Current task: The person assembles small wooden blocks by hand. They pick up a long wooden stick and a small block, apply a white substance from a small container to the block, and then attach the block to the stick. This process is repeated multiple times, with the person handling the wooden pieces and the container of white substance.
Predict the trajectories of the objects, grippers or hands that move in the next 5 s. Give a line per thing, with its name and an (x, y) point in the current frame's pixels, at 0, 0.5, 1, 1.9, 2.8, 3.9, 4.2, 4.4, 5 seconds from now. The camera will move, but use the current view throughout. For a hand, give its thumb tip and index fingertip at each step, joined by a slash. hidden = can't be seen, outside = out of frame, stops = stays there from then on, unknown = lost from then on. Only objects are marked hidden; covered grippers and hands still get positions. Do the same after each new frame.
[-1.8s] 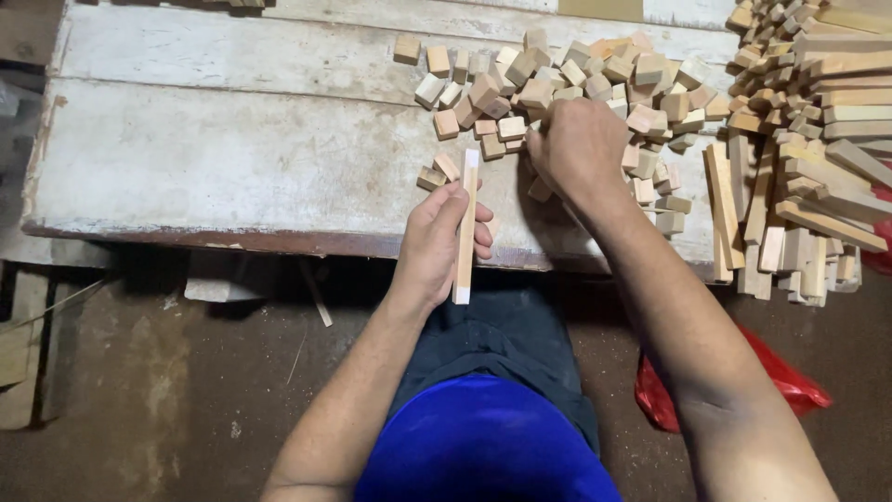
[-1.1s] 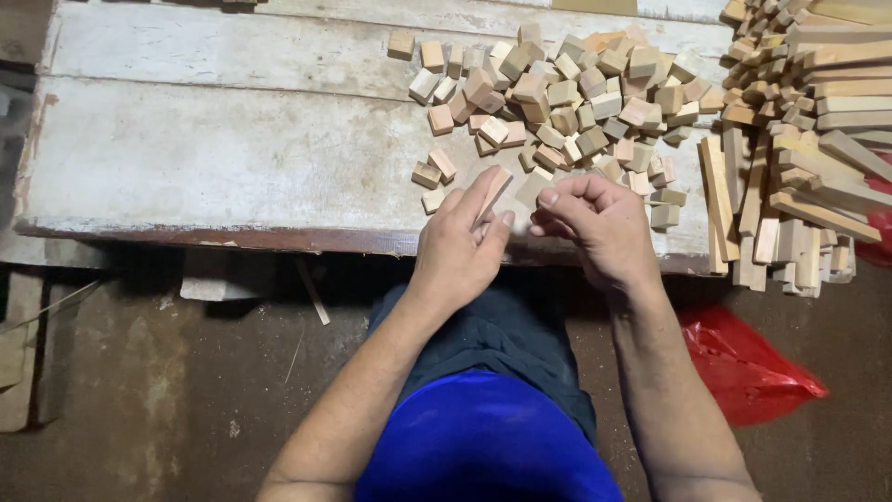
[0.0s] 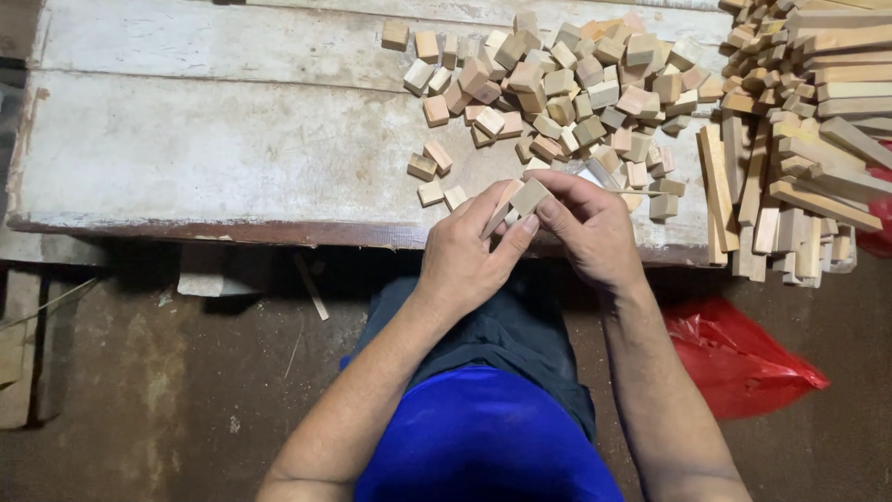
long wooden stick: (495, 219) (498, 221) (501, 226) (502, 230) (509, 270) (465, 194) (477, 255) (477, 295) (445, 240)
small grayish wooden block: (530, 197) (532, 199) (534, 202) (531, 195) (530, 190) (416, 161) (427, 259) (433, 326) (441, 321)
left hand: (540, 220)/(524, 179) (536, 223)/(521, 188) (537, 226)/(523, 197) (536, 210)/(536, 206) (517, 196)/(540, 216) (475, 200)/(463, 172) (465, 227)/(501, 243) (509, 277)/(521, 270) (454, 211)/(458, 205)
right hand: (542, 192)/(538, 166) (544, 197)/(539, 173) (544, 201)/(541, 179) (537, 191)/(524, 187) (527, 177)/(520, 190) (508, 236)/(504, 234) (529, 263)/(532, 260) (529, 283)/(532, 275) (520, 87)/(539, 69)

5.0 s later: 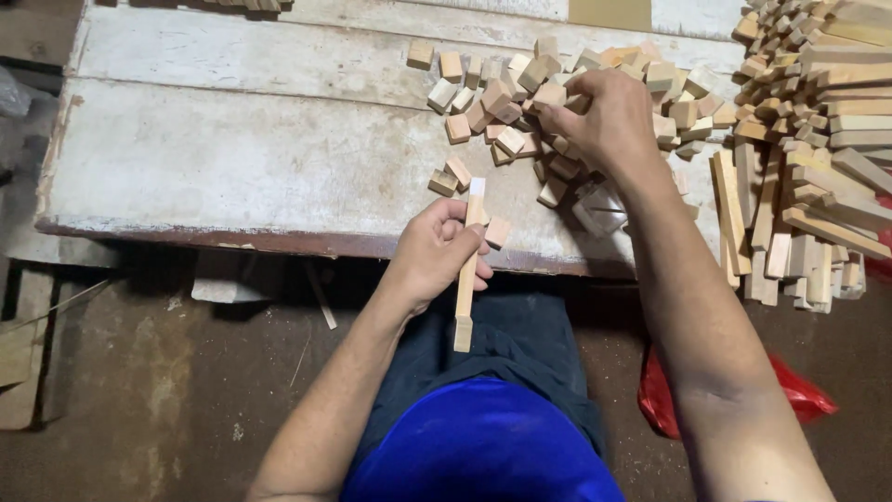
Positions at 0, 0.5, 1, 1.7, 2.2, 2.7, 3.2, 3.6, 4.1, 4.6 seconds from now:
long wooden stick: (470, 257) (475, 269) (489, 269) (493, 270) (496, 271) (505, 276) (501, 307) stops
small grayish wooden block: (463, 336) (448, 349) (460, 360) (466, 365) (468, 367) (470, 371) (484, 381) (486, 392) stops
small pale wooden block: (549, 98) (528, 222) (528, 232) (523, 233) (526, 236) (535, 241) stops
left hand: (480, 229)/(483, 223) (501, 248)/(498, 212) (511, 254)/(515, 223) (530, 247)/(516, 227) (531, 250)/(521, 231) (539, 258)/(535, 242) (524, 226)/(529, 253) (525, 239)/(539, 257) stops
right hand: (546, 112)/(565, 95) (545, 238)/(534, 218) (548, 240)/(535, 223) (532, 246)/(519, 222) (533, 248)/(522, 225) (538, 254)/(526, 229) stops

